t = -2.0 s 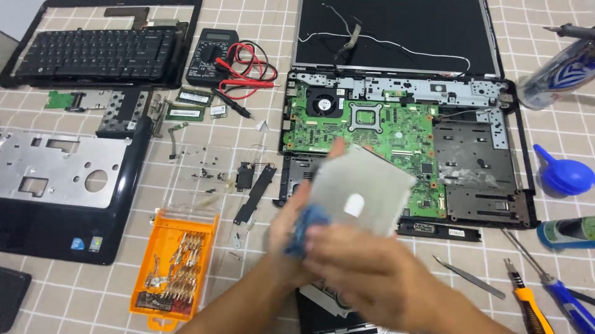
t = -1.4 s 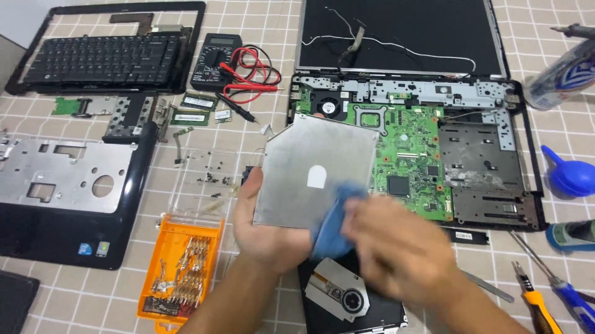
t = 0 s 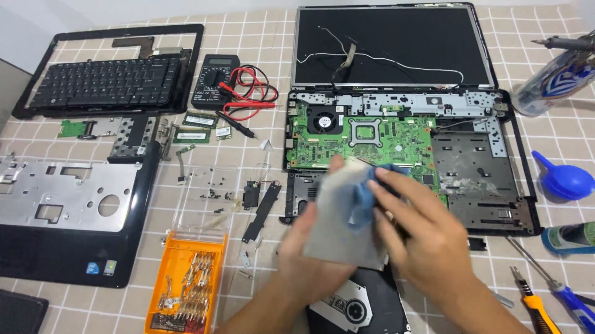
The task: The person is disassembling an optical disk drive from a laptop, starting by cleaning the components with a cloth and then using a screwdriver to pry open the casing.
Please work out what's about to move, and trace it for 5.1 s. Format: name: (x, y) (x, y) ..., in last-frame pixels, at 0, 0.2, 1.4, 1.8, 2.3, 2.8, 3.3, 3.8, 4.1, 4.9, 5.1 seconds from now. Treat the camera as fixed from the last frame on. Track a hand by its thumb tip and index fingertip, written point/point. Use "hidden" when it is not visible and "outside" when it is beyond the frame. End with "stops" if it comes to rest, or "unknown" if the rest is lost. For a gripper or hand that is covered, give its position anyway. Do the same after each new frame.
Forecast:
silver optical drive cover plate: (346, 213) (379, 207) (350, 224) (352, 218) (344, 213) (364, 219) (351, 215) (333, 199) (361, 187) (340, 221) (335, 210)
blue cleaning cloth: (367, 195) (344, 220) (369, 213) (354, 239) (328, 275) (323, 273) (338, 238) (365, 240) (468, 187) (381, 206) (349, 202)
left hand: (311, 208)/(337, 163) (327, 215)/(358, 181) (315, 219)/(351, 166) (306, 225)/(349, 171) (300, 227)/(336, 168) (323, 230)/(357, 228) (308, 220)/(355, 200) (279, 203)/(323, 188) (306, 191)/(321, 185) (258, 207)/(353, 182) (275, 195)/(349, 183)
right hand: (369, 219)/(367, 193) (353, 247)/(342, 223) (372, 228)/(375, 217) (360, 250)/(364, 236) (344, 273)/(336, 272) (339, 264)/(344, 267) (358, 249)/(351, 238) (393, 245)/(392, 237) (468, 178)/(488, 175) (362, 255)/(347, 231) (331, 312)/(326, 240)

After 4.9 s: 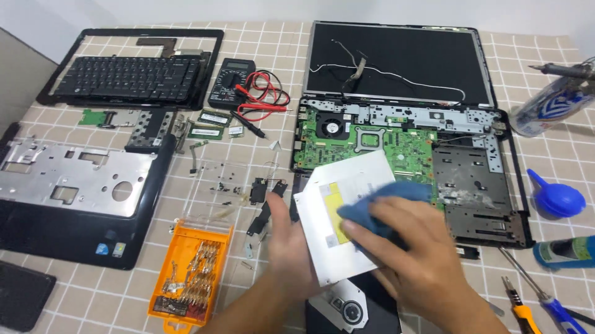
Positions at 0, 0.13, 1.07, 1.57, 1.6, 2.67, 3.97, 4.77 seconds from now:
silver optical drive cover plate: (346, 218) (341, 209) (378, 229) (384, 233) (383, 235) (394, 289) (387, 296) (387, 296)
blue cleaning cloth: (386, 204) (355, 200) (360, 196) (371, 202) (375, 203) (408, 239) (408, 241) (406, 234)
left hand: (270, 200)/(360, 183) (286, 192)/(355, 185) (327, 210)/(385, 207) (330, 210)/(377, 220) (331, 210)/(378, 216) (375, 227)/(378, 253) (380, 236)/(397, 260) (377, 230)/(393, 263)
right hand: (365, 250)/(353, 226) (333, 304)/(332, 233) (347, 257)/(342, 221) (364, 246)/(356, 228) (372, 235)/(364, 222) (391, 244)/(406, 241) (379, 241)/(413, 251) (383, 232)/(408, 242)

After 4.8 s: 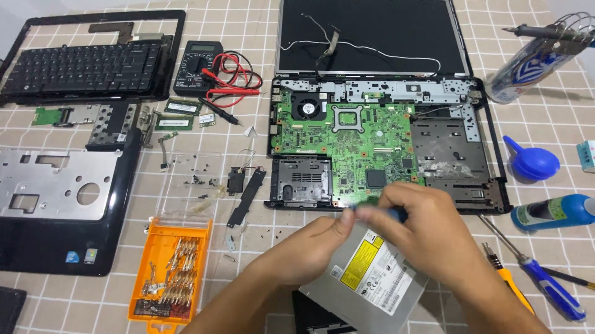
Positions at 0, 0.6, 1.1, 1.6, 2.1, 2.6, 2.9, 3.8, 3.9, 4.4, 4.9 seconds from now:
silver optical drive cover plate: (369, 276) (355, 208) (358, 222) (362, 228) (363, 231) (361, 227) (362, 227) (354, 187) (361, 197) (367, 216) (368, 226)
blue cleaning cloth: (386, 212) (439, 170) (403, 185) (403, 191) (415, 186) (415, 191) (422, 201) (429, 186) (429, 185) (414, 197) (417, 217)
left hand: (355, 211)/(374, 242) (321, 181)/(330, 195) (338, 195)/(354, 216) (342, 198)/(353, 221) (338, 195)/(351, 212) (338, 195)/(352, 211) (336, 194)/(350, 207) (335, 197)/(325, 172) (343, 206)/(339, 183) (354, 221)/(356, 197) (354, 227)/(358, 207)
right hand: (363, 212)/(388, 220) (461, 144)/(440, 182) (379, 195)/(392, 179) (383, 197)/(400, 199) (394, 188)/(402, 197) (387, 198)/(387, 187) (398, 190)/(385, 182) (419, 169)/(425, 158) (418, 173)/(419, 162) (392, 196)/(403, 164) (398, 205)/(395, 188)

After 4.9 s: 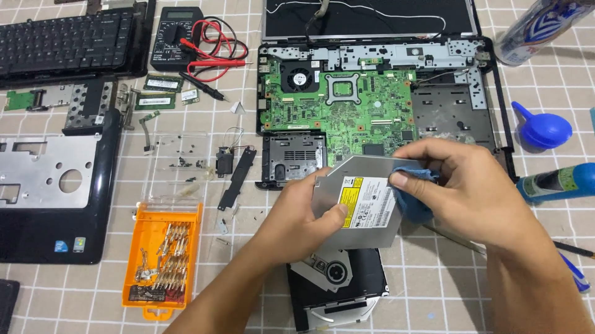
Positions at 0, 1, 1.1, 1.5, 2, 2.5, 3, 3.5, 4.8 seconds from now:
silver optical drive cover plate: (363, 203) (363, 204) (360, 208) (332, 144) (326, 117) (340, 124) (347, 140) (341, 139) (359, 156)
blue cleaning cloth: (416, 192) (415, 196) (422, 203) (465, 173) (356, 181) (351, 193) (357, 184) (361, 180) (369, 151)
left hand: (348, 205)/(353, 184) (348, 207)/(350, 190) (349, 209)/(350, 184) (309, 160)/(296, 141) (298, 163)/(304, 149) (310, 171)/(318, 168) (314, 172)/(328, 173) (315, 170)/(332, 164) (311, 168)/(355, 153)
right hand: (395, 180)/(392, 163) (394, 185)/(393, 168) (405, 167)/(393, 159) (479, 106)/(459, 103) (342, 196)/(365, 155) (361, 187)/(362, 173) (360, 180)/(368, 166) (373, 171)/(367, 162) (370, 162)/(377, 131)

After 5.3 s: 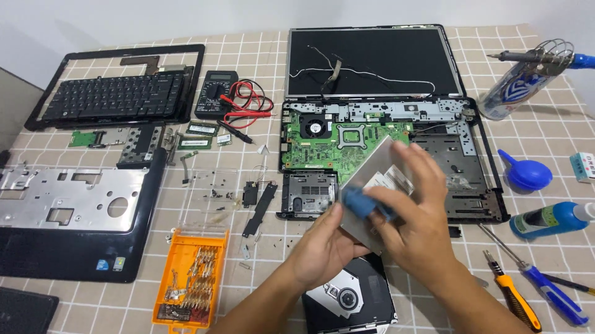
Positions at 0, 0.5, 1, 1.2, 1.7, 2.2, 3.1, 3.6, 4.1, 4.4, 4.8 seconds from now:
silver optical drive cover plate: (379, 193) (380, 208) (366, 207) (377, 203) (394, 210) (392, 202) (391, 209) (392, 210) (386, 221) (378, 237) (368, 238)
blue cleaning cloth: (364, 204) (432, 171) (428, 182) (446, 169) (442, 161) (452, 159) (452, 160) (452, 159) (426, 166) (411, 172) (425, 173)
left hand: (339, 206)/(368, 200) (338, 205)/(351, 186) (325, 194)/(339, 195) (333, 205)/(344, 187) (353, 234)/(369, 213) (344, 218)/(346, 181) (347, 210)/(341, 200) (342, 213)/(341, 200) (337, 217)/(337, 173) (345, 220)/(353, 187) (332, 234)/(343, 196)
right hand: (371, 209)/(368, 192) (434, 171)/(453, 163) (430, 183)/(454, 171) (448, 169)/(472, 160) (437, 158)/(456, 150) (446, 155)/(467, 149) (449, 157)/(471, 150) (449, 155)/(469, 149) (419, 163)/(433, 155) (415, 173)/(419, 162) (433, 173)/(434, 165)

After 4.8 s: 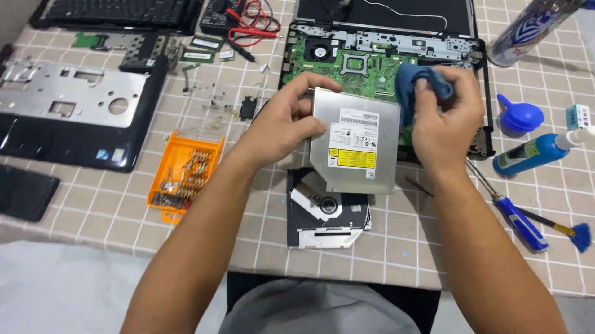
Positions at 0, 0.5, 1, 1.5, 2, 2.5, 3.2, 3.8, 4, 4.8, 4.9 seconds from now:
silver optical drive cover plate: (354, 142) (321, 217) (316, 219) (318, 211) (321, 213) (316, 212) (323, 210) (325, 201) stops
blue cleaning cloth: (418, 88) (372, 120) (352, 136) stops
black optical drive body with spindle: (327, 211) (327, 211) (327, 211) (327, 211) (327, 211) (327, 211) (326, 206) (331, 197) stops
blue-handled screwdriver: (505, 206) (505, 206) (505, 206) (505, 206) (504, 211) (465, 216) (409, 217) stops
orange and black screwdriver: (474, 210) (474, 210) (474, 210) (474, 210) (474, 210) (474, 210) (473, 213) (410, 261) (353, 278) stops
left hand: (321, 131)/(336, 95) (286, 207)/(296, 167) (284, 226)/(279, 172) (305, 264)/(292, 174) (307, 266)/(287, 172) (306, 264)/(291, 177) (308, 262)/(295, 177) (312, 247)/(314, 215) (309, 244)/(315, 217) stops
right hand: (426, 83)/(429, 75) (385, 123)/(366, 111) (414, 95)/(409, 112) (520, 222)/(537, 214) (517, 239)/(537, 228) (482, 236)/(483, 217) (482, 231)/(491, 221) (406, 267)/(428, 258) (339, 270)/(358, 267) (336, 271)/(353, 273) (336, 270)/(354, 273)

